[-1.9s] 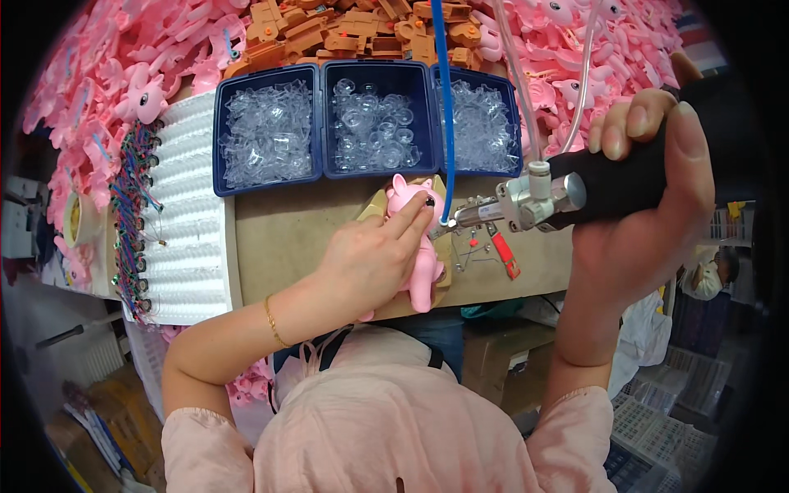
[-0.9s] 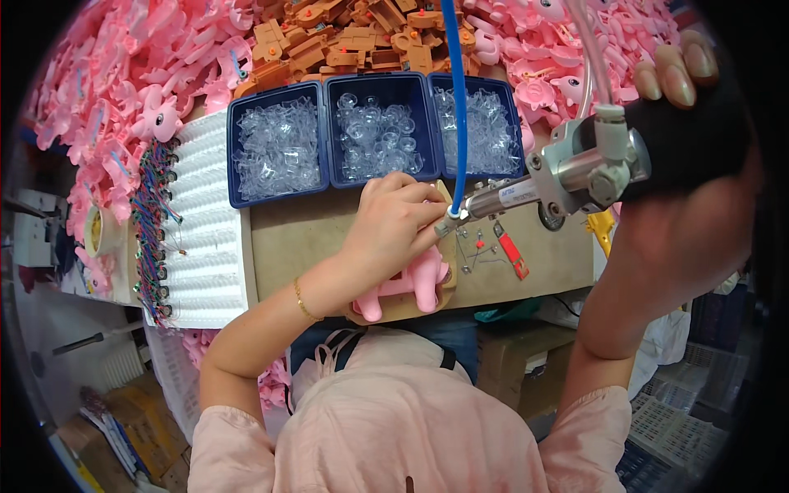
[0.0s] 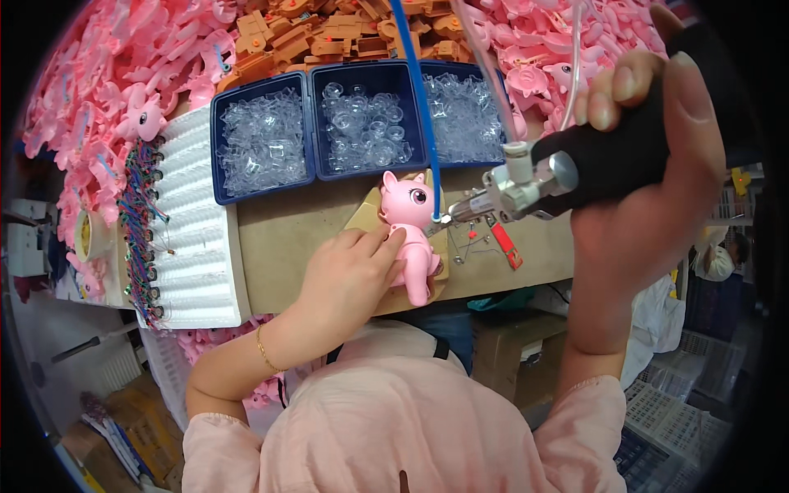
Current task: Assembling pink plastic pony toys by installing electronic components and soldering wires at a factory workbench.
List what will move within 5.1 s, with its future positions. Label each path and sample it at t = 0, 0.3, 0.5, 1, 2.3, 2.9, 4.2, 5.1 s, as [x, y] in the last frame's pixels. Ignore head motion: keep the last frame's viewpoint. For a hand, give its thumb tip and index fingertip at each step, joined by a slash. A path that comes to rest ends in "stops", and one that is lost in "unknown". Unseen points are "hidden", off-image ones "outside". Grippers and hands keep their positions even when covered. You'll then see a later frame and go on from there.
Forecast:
black pneumatic screwdriver: [598, 160] [574, 159] [553, 164] [615, 263] [569, 139] [507, 140] [486, 149] [511, 229]
left hand: [392, 268]/[398, 233] [393, 267]/[400, 234] [395, 269]/[403, 238] [390, 263]/[401, 233] [285, 123]/[292, 115] [271, 167]/[272, 161] [330, 290]/[332, 267] [385, 339]/[385, 323]
right hand: [714, 118]/[662, 100] [637, 99]/[606, 80] [597, 88]/[573, 63] [719, 306]/[690, 194] [617, 21]/[589, 42] unknown

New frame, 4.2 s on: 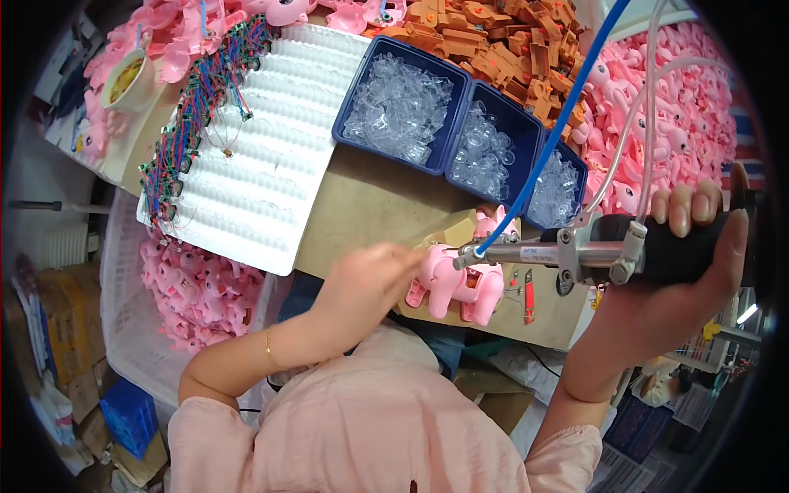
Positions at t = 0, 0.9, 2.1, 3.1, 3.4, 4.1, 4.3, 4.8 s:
black pneumatic screwdriver: [635, 249] [631, 297] [641, 132] stops
assembled pink pony toy: [466, 271] [466, 271] [466, 271] [466, 271] [468, 260] [436, 254] [426, 259] [411, 261]
left hand: [408, 281]/[421, 260] [418, 344]/[429, 330] [483, 289]/[483, 270] [432, 302]/[451, 272] [437, 302]/[468, 260] [438, 296]/[433, 267] [429, 317]/[424, 272] [405, 329]/[399, 266]

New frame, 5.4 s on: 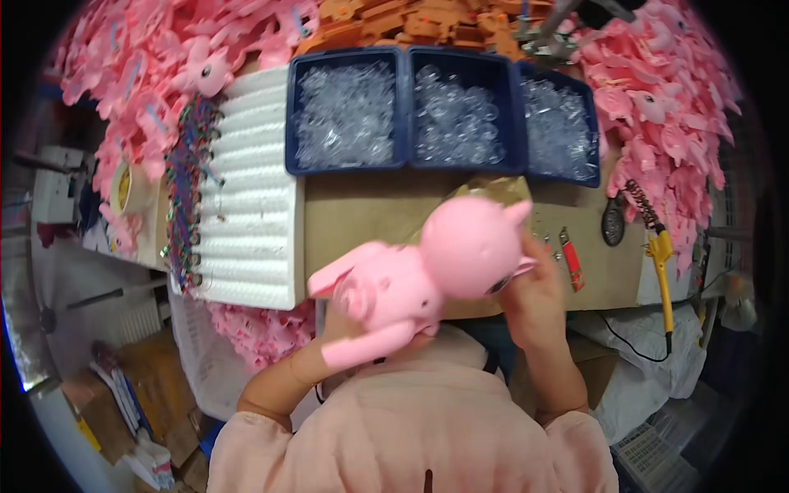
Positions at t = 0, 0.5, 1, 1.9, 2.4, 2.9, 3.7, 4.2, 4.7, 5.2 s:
assembled pink pony toy: [419, 277] [445, 315] [400, 307] hidden hidden hidden hidden hidden hidden hidden
orange gearbox module: hidden hidden hidden hidden [318, 22] [297, 49] [407, 240] [480, 233] [495, 225] [495, 279]
pink pony half shell: hidden hidden hidden hidden hidden [660, 75] [464, 253] [462, 245] stops
left hand: [417, 324]/[415, 280] [422, 336]/[419, 293] [361, 312]/[404, 288] [339, 39]/[325, 22] [319, 7]/[308, 4] [275, 63]/[296, 56] [373, 252]/[376, 227] [442, 280]/[428, 231] [452, 277]/[449, 226] [434, 308]/[454, 265]
right hand: [520, 269]/[499, 220] [570, 268]/[494, 245] [405, 350]/[408, 207] [543, 185]/[537, 185] [601, 89]/[603, 89] [690, 112]/[680, 103] [474, 305]/[478, 266] [490, 249]/[498, 233] [491, 235]/[493, 240] [497, 302]/[496, 260]

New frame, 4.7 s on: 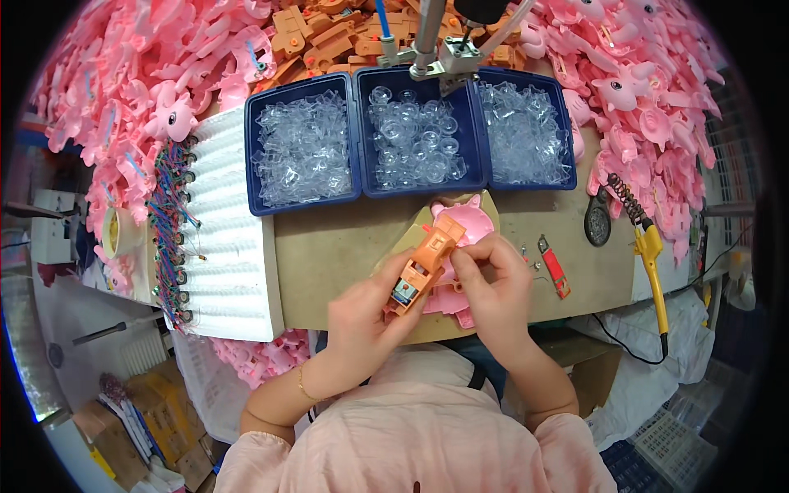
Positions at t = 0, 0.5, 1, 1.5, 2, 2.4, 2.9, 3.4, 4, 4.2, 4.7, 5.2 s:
orange gearbox module: [425, 263] [423, 318] [438, 296] stops
colored wire harness with small speaker: hidden hidden hidden [199, 210] [129, 228] [366, 274] [380, 283] [359, 279] [373, 272] [372, 273] [334, 285] [307, 295]
left hand: [419, 302]/[410, 253] [402, 333]/[416, 291] [415, 310]/[413, 273] [204, 212]/[193, 216] [134, 240]/[136, 226] [350, 318]/[352, 304] [362, 314]/[362, 304] [350, 313]/[359, 306] [361, 292]/[365, 275] [366, 290]/[364, 272] [323, 259]/[324, 249] [285, 275]/[299, 275]
right hand: [456, 257]/[458, 261] [462, 325]/[457, 284] [506, 276]/[505, 246] [524, 268]/[522, 264] [515, 291]/[514, 289] [413, 272]/[414, 239] [381, 293]/[375, 272] [400, 264]/[398, 260] [388, 277]/[392, 260] [381, 267]/[385, 256] [367, 336]/[364, 311] [364, 294]/[359, 256]

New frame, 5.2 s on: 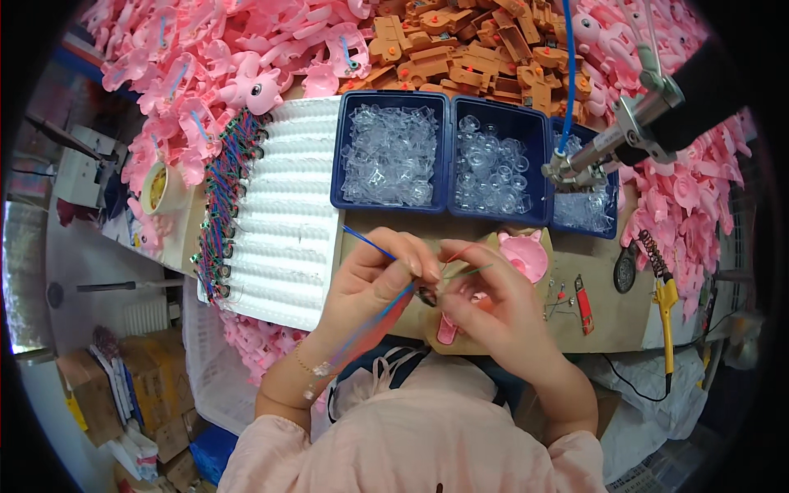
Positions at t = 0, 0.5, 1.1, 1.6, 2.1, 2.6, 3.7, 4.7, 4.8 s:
colored wire harness with small speaker: [401, 290] [421, 314] [386, 282] [419, 288] [393, 269] [414, 300] [437, 313] stops
yellow soldering gun: [666, 293] [666, 293] [666, 293] [667, 283] [646, 332] [628, 343] [520, 399] [516, 393] [517, 393]
left hand: [403, 266]/[407, 270] [423, 331]/[418, 326] [395, 293]/[402, 282] [411, 279]/[416, 269] [362, 241]/[365, 230] [442, 337]/[453, 333] [464, 333]/[463, 328] stops
right hand: [447, 298]/[444, 263] [469, 291]/[463, 280] [592, 331]/[593, 321] [668, 299]/[678, 279] [655, 356]/[664, 332] [636, 371]/[651, 343] [503, 445]/[536, 424] [497, 436]/[528, 418] [497, 436]/[528, 417]

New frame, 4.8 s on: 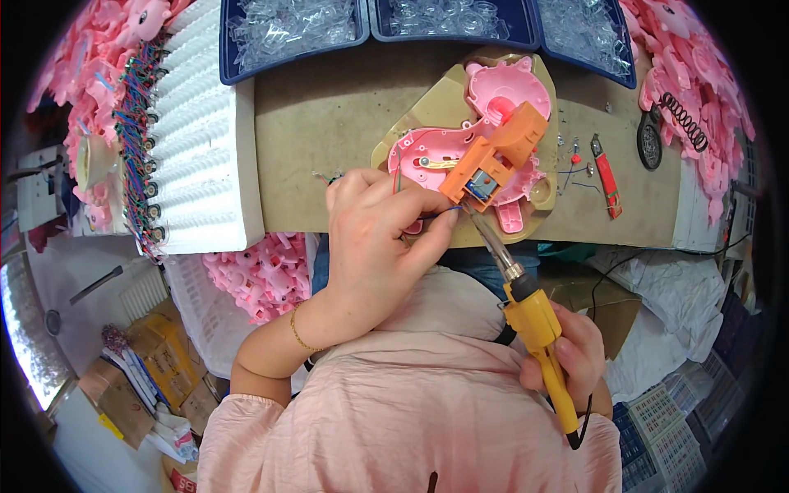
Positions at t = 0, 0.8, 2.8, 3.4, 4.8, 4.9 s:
colored wire harness with small speaker: [396, 194] [379, 198] [379, 176] [367, 176] [363, 169] [362, 169]
yellow soldering gun: [533, 320] [618, 300] [563, 316] [603, 303] [582, 312] [582, 312]
left hand: [443, 220]/[439, 215] [426, 228]/[427, 216] [448, 214]/[447, 195] [386, 219]/[397, 181] [446, 228]/[457, 212] [444, 229]/[457, 215]
right hand: [508, 369]/[551, 348] [592, 388]/[647, 319] [542, 379]/[597, 339] [583, 387]/[639, 325] [573, 386]/[612, 315] [572, 387]/[612, 317]

